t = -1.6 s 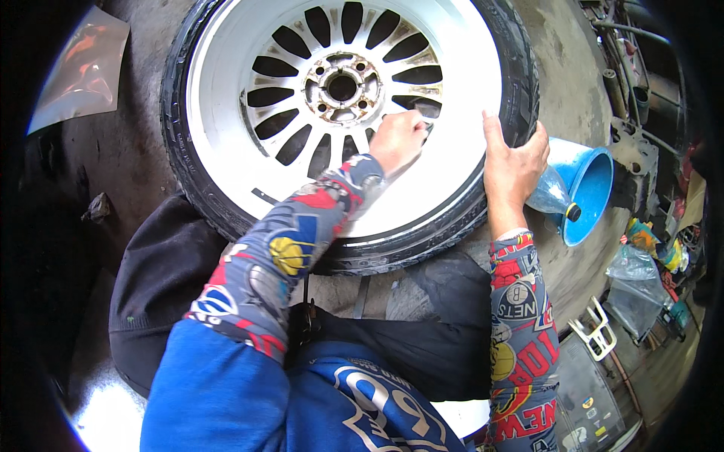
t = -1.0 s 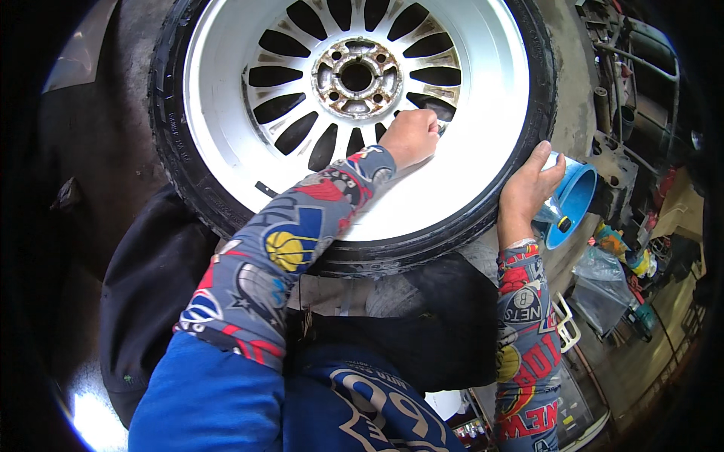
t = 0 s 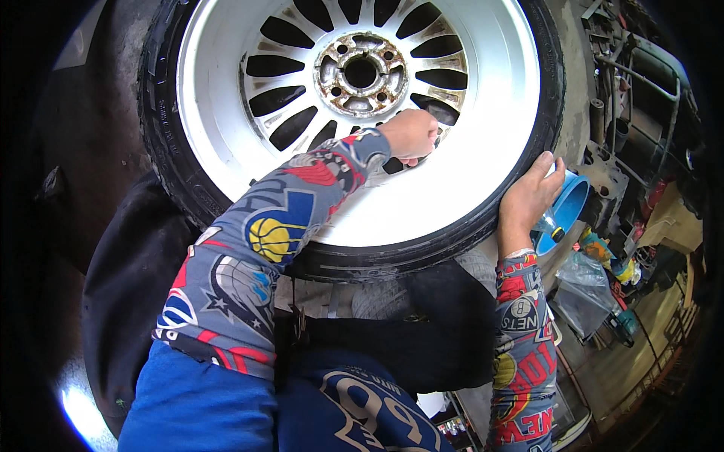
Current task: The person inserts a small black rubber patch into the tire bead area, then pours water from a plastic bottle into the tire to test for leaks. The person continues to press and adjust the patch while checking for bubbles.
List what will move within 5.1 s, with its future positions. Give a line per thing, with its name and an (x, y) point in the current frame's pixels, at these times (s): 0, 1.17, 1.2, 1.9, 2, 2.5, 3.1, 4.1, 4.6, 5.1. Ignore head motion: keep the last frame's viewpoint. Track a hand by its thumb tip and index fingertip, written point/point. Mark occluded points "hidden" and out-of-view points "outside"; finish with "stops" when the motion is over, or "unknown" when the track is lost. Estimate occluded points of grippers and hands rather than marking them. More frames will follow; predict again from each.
small black patch: (437, 138) hidden hidden (435, 116) (434, 116) (428, 118) (432, 117) (404, 145) (399, 146) (374, 147)
left hand: (438, 131)/(435, 137) (431, 109)/(423, 109) (427, 107)/(420, 107) (426, 111)/(420, 110) (419, 98)/(412, 98) (418, 109)/(411, 109) (424, 110)/(418, 108) (392, 137)/(388, 133) (398, 137)/(395, 136) (366, 148)/(361, 143)
right hand: (548, 153)/(559, 162) (539, 145)/(550, 152) (538, 145)/(550, 152) (530, 140)/(545, 147) stops

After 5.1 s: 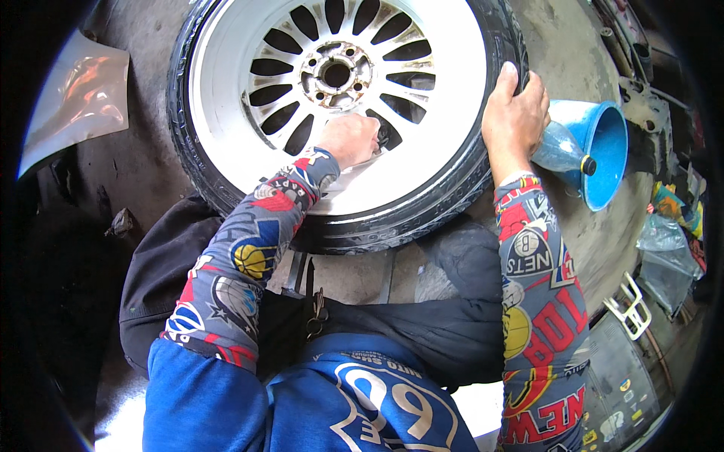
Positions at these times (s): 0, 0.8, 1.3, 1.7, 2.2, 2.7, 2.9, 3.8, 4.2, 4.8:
small black patch: (381, 136) (430, 103) (431, 100) (436, 86) (432, 99) (437, 82) (429, 93) (427, 101) (429, 99) (434, 100)
left hand: (374, 138)/(369, 135) (428, 111)/(424, 114) (425, 105)/(425, 107) (426, 94)/(423, 95) (429, 96)/(426, 98) (428, 89)/(426, 90) (421, 93)/(418, 96) (419, 101)/(418, 100) (420, 96)/(418, 97) (428, 105)/(423, 105)

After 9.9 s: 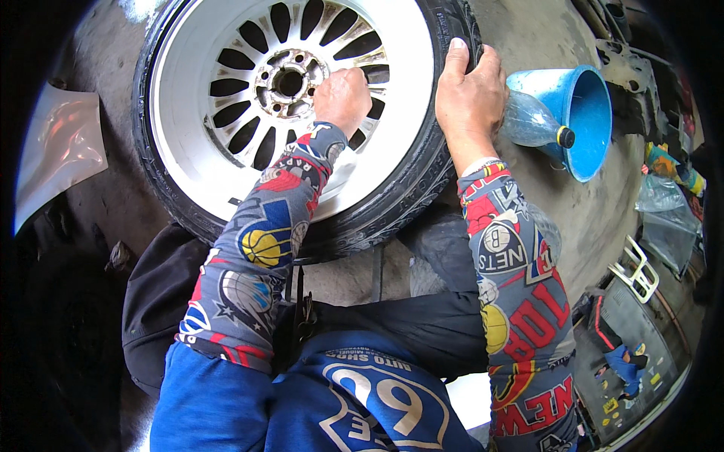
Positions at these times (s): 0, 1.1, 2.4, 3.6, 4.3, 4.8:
small black patch: hidden (350, 85) (369, 86) (377, 87) (377, 91) (381, 92)
left hand: (364, 84)/(362, 85) (349, 88)/(348, 84) (367, 86)/(366, 82) (372, 95)/(374, 94) stops

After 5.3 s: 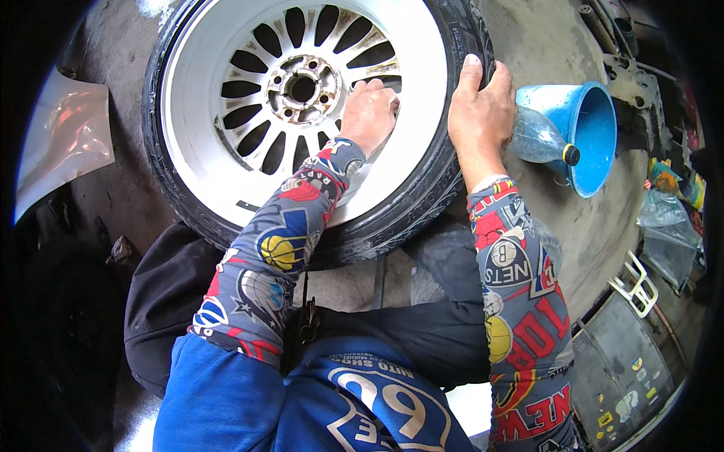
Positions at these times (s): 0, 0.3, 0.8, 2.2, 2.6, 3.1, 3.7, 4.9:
left hand: (383, 104)/(385, 104) (383, 103)/(384, 102) (382, 102)/(383, 102) (380, 99)/(372, 97) (380, 100)/(373, 99) (384, 96)/(379, 97) (375, 92)/(372, 90) (391, 107)/(388, 107)

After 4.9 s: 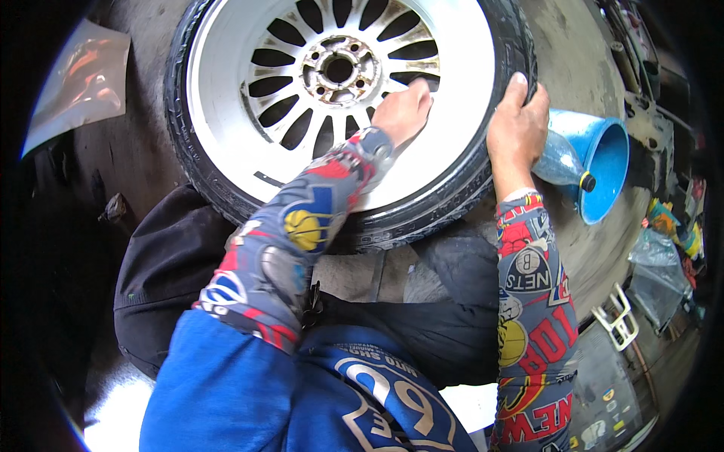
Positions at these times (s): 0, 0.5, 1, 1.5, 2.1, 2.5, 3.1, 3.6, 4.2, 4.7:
small black patch: hidden (427, 118) (434, 105) (428, 100) (429, 101) (427, 99) (425, 86) (425, 96) (426, 101) (427, 104)
left hand: (423, 104)/(419, 103) (422, 122)/(417, 118) (422, 101)/(420, 95) (420, 103)/(419, 98) (417, 100)/(424, 102) (415, 101)/(419, 102) (413, 98)/(420, 92) (415, 93)/(416, 93) (410, 94)/(413, 94) (415, 97)/(413, 100)

